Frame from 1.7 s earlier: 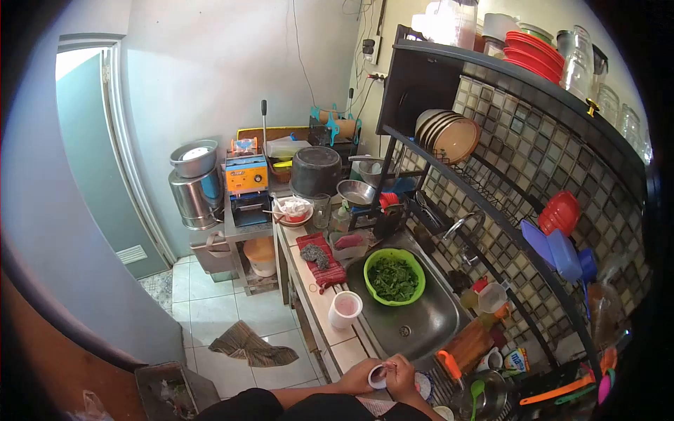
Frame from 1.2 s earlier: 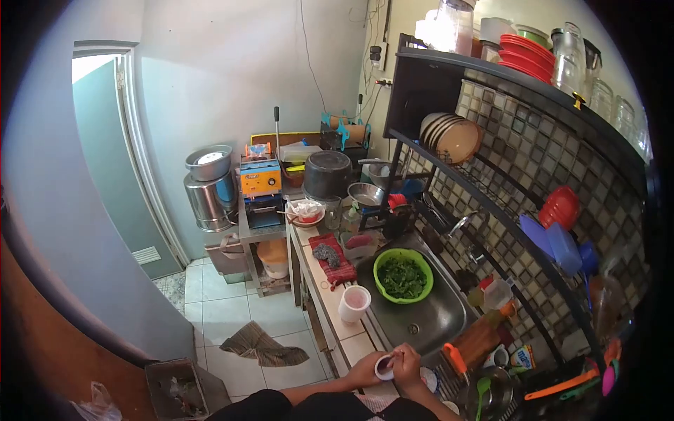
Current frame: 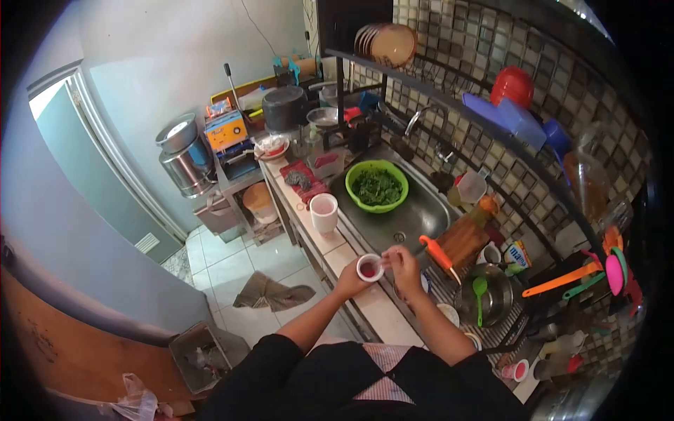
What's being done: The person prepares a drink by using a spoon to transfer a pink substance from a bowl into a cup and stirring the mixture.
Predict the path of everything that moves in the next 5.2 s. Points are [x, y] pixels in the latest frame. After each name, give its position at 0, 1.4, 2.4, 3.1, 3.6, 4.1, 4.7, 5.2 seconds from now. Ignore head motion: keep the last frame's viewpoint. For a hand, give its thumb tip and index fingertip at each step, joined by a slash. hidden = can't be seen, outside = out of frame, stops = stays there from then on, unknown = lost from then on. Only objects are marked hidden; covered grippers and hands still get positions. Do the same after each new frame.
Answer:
metal spoon: [382, 262] [376, 265] [387, 276] [389, 282] [400, 280] [428, 291] [423, 289] [418, 292]
right hand: [393, 250]/[385, 256] [377, 260]/[377, 261] [405, 283]/[402, 281] [394, 303]/[394, 296] [423, 303]/[419, 298] [469, 308]/[458, 302] [432, 295]/[433, 292] [421, 302]/[421, 298]

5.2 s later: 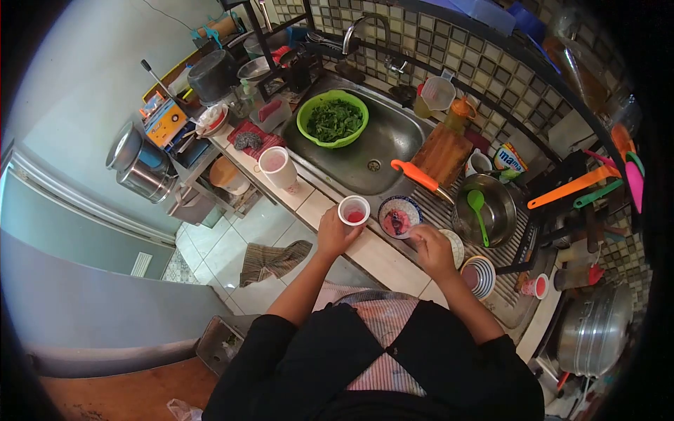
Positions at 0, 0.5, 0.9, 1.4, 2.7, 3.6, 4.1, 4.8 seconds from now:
right hand: [413, 239]/[412, 234] [410, 231]/[409, 227] [416, 238]/[417, 235] [422, 238]/[423, 234] [416, 238]/[418, 233] [431, 218]/[424, 215] [419, 233]/[415, 228] [437, 225]/[425, 222]

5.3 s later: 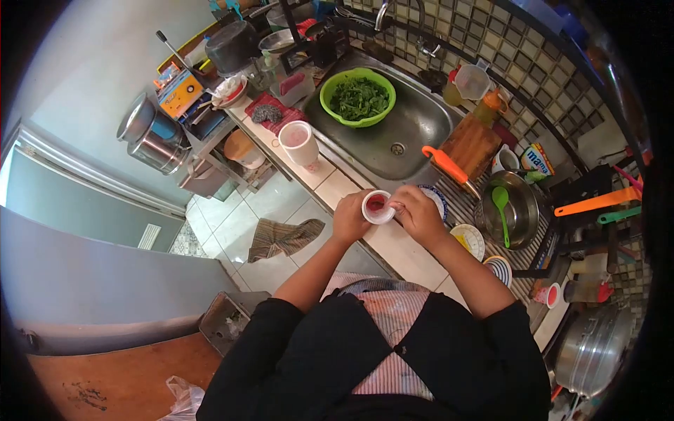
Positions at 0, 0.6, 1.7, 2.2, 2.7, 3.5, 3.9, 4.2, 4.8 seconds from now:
white plastic cup with red contents: [378, 206] [378, 205] [373, 207] [376, 202] [375, 201] [372, 206] [374, 205] [370, 201] [362, 199]
metal spoon: [386, 205] [381, 203] [382, 206] [385, 199] [387, 199] [384, 209] [384, 200] [376, 204] [377, 193]
right hand: [393, 208]/[392, 204] [386, 203]/[387, 201] [389, 206]/[390, 200] [389, 199]/[390, 195] [397, 194]/[396, 195] [399, 205]/[396, 202] [398, 188]/[389, 189] [389, 183]/[378, 190] [355, 192]/[357, 192]

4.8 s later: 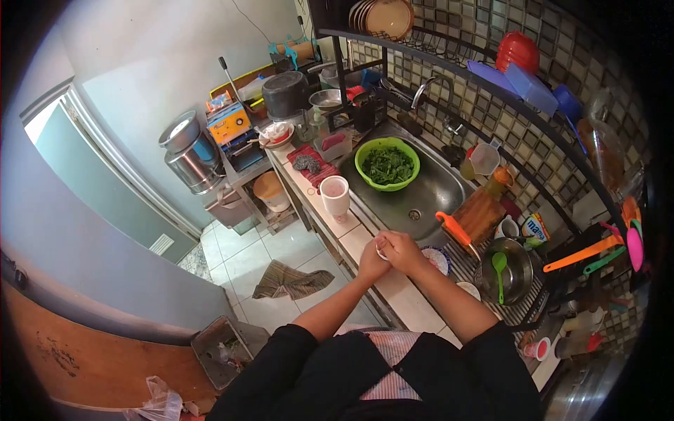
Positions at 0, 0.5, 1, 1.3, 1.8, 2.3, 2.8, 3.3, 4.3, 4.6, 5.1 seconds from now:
white plastic cup with red contents: [380, 250] [391, 245] [392, 244] [391, 245] [392, 246] [399, 252] [400, 254] [397, 255] [384, 244] [374, 252] [378, 251]
metal spoon: [395, 245] [397, 239] [399, 236] [395, 241] [398, 242] [404, 241] [403, 242] [412, 257] [396, 246] [391, 258] [404, 260]
left hand: [396, 257]/[388, 242] [406, 253]/[393, 234] [404, 255]/[394, 235] [405, 254]/[393, 235] [405, 255]/[397, 239] [406, 259]/[401, 243] [403, 257]/[401, 244] [397, 256]/[396, 241] [388, 253]/[384, 232] [371, 256]/[370, 235] [392, 264]/[379, 241]
right hand: [379, 240]/[379, 241] [403, 222]/[400, 227] [406, 215]/[404, 222] [399, 221]/[400, 228] [398, 221]/[399, 222] [411, 225]/[409, 230] [409, 228]/[409, 229] [429, 253]/[424, 258] [410, 263]/[412, 261] [415, 253]/[405, 260] [431, 268]/[427, 268]

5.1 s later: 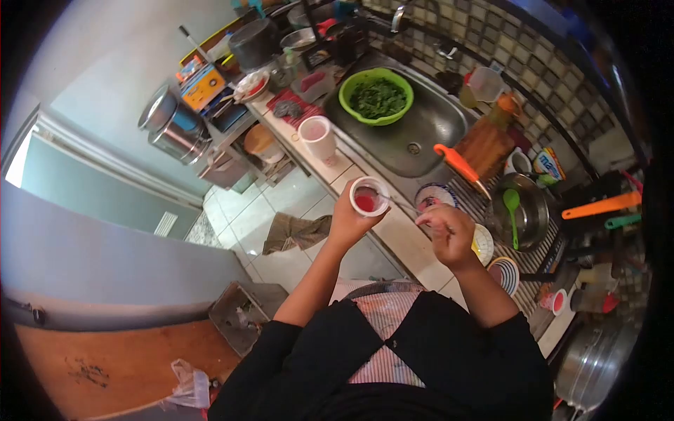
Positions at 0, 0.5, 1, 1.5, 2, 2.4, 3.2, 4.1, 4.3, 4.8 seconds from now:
white plastic cup with red contents: [370, 197] [425, 228] [427, 233] [426, 228] [392, 202] [404, 210] [373, 219] [384, 217] [379, 216] [369, 216]
metal spoon: [398, 207] [443, 213] [446, 220] [428, 212] [414, 204] [416, 202] [381, 209] [396, 210] [380, 214] [370, 209]
left hand: [388, 210]/[370, 184] [429, 246]/[432, 209] [428, 254]/[437, 216] [431, 252]/[434, 225] [410, 218]/[404, 197] [416, 231]/[416, 206] [386, 236]/[382, 208] [397, 242]/[396, 207] [394, 240]/[391, 203] [389, 236]/[377, 205]
right hand: [432, 217]/[428, 216] [454, 205]/[452, 206] [463, 196]/[456, 205] [442, 171]/[435, 187] [428, 180]/[420, 185] [427, 161]/[417, 173] [391, 170]/[384, 174] [411, 179]/[408, 172] [384, 197]/[380, 189] [390, 170]/[381, 181]

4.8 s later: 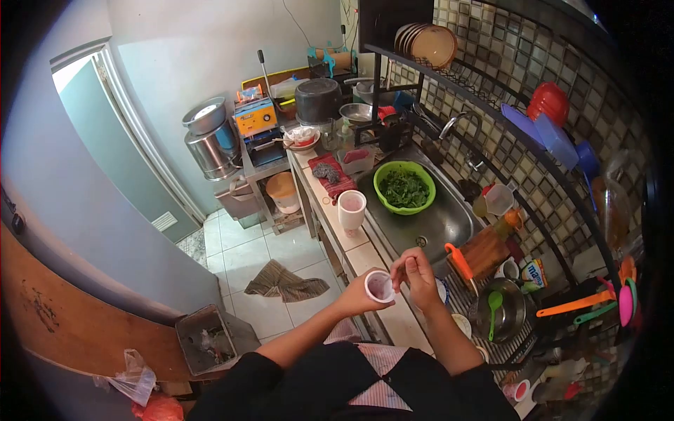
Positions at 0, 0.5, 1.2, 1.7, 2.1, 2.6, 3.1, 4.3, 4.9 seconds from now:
white plastic cup with red contents: [380, 286] [378, 279] [371, 288] [377, 297] [379, 297] [370, 297] [361, 293] [387, 293] [401, 282]
metal spoon: [389, 280] [389, 277] [376, 286] [382, 295] [386, 286] [376, 286] [366, 284] [402, 296] [425, 286]
left hand: [393, 306]/[389, 279] [392, 292]/[384, 264] [383, 303]/[378, 276] [388, 313]/[384, 286] [391, 315]/[386, 286] [383, 313]/[375, 285] [375, 308]/[367, 285] [396, 314]/[396, 279] [407, 303]/[408, 270]
right hand: [413, 254]/[403, 260] [415, 273]/[404, 272] [387, 274]/[382, 280] [399, 266]/[391, 272] [413, 256]/[402, 263] [400, 255]/[391, 264] [392, 254]/[381, 264] [437, 280]/[419, 284] [478, 307]/[464, 293]

